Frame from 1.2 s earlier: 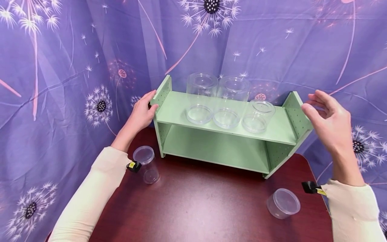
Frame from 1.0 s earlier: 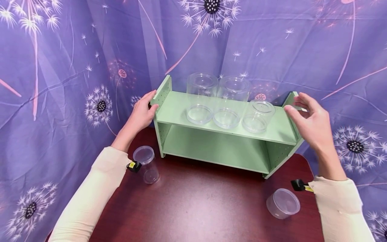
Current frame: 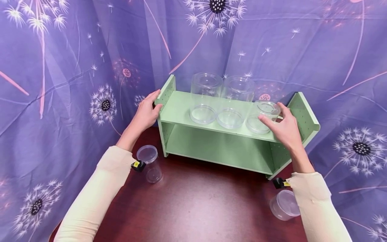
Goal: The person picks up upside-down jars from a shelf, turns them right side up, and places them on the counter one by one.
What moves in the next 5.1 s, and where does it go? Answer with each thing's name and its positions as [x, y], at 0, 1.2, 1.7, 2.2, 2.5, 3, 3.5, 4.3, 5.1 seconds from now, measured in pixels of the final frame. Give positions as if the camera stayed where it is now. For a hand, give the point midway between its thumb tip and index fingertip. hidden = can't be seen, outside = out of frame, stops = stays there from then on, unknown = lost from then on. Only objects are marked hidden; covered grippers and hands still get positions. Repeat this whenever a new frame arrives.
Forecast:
small clear plastic jar: [263, 118] [264, 118] [276, 115] [299, 116] [321, 122] [336, 141] [329, 161] [299, 180] [274, 184]
right hand: [273, 108] [269, 111] [281, 108] [307, 111] [329, 117] [346, 139] [340, 157] [308, 176] [283, 180]

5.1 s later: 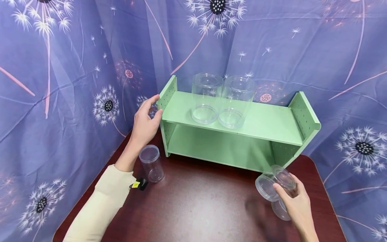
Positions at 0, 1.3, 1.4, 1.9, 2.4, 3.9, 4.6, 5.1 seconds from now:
small clear plastic jar: [275, 184] [245, 181] [243, 181] [233, 183] [224, 183] [211, 179] [198, 174] [197, 174]
left hand: [162, 102] [209, 174] [211, 177] [216, 183] [218, 185] [206, 179] [193, 173] [190, 172]
right hand: [284, 180] [255, 177] [253, 177] [242, 178] [234, 180] [259, 167] [314, 142] [332, 123]

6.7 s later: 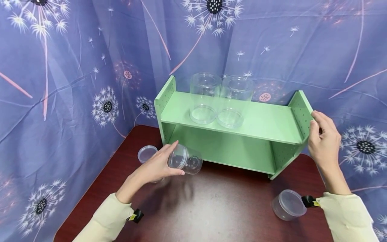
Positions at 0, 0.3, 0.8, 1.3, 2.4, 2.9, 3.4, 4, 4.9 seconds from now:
small clear plastic jar: [185, 159] [185, 162] [183, 173] [182, 176] [179, 178] stops
left hand: [183, 156] [184, 158] [183, 169] [183, 173] [180, 174] [187, 156] [181, 115] [191, 89] [200, 83]

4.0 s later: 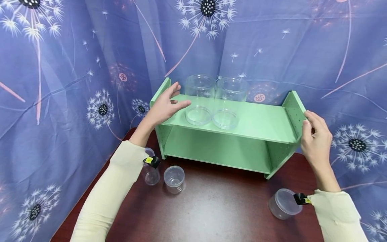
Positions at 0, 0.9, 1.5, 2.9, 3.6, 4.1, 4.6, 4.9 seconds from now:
large clear plastic jar: [200, 100] [200, 100] [200, 100] [181, 108] [175, 128] [182, 146] [191, 160] [195, 164]
left hand: [186, 90] [195, 84] [197, 83] [177, 89] [170, 111] [177, 130] [187, 143] [190, 147]

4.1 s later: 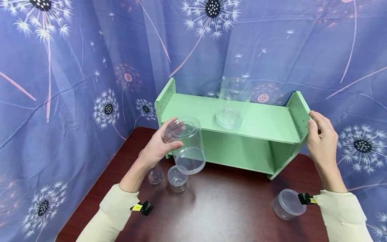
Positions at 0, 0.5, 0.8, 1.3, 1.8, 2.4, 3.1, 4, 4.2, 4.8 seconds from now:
large clear plastic jar: [187, 145] [195, 159] [199, 163] [203, 167] [207, 170] [215, 170] [222, 172] [226, 175] [228, 176] [237, 179]
left hand: [182, 129] [192, 142] [195, 147] [195, 151] [195, 154] [201, 155] [206, 156] [207, 164] [208, 168] [201, 164]
right hand: [313, 115] [314, 115] [318, 117] [324, 136] [288, 163] [248, 183] [231, 190] [239, 185] [243, 183] [258, 179]

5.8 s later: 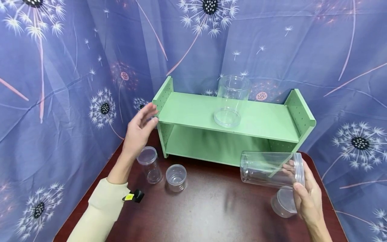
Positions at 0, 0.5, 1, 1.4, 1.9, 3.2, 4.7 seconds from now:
large clear plastic jar: [272, 169] [281, 168] [282, 169] [280, 171] [273, 175] [260, 192] [261, 192]
left hand: [157, 111] [150, 96] [159, 96] stops
right hand: [298, 169] [311, 167] [308, 167] [301, 167] [288, 169] [268, 185] [285, 155]

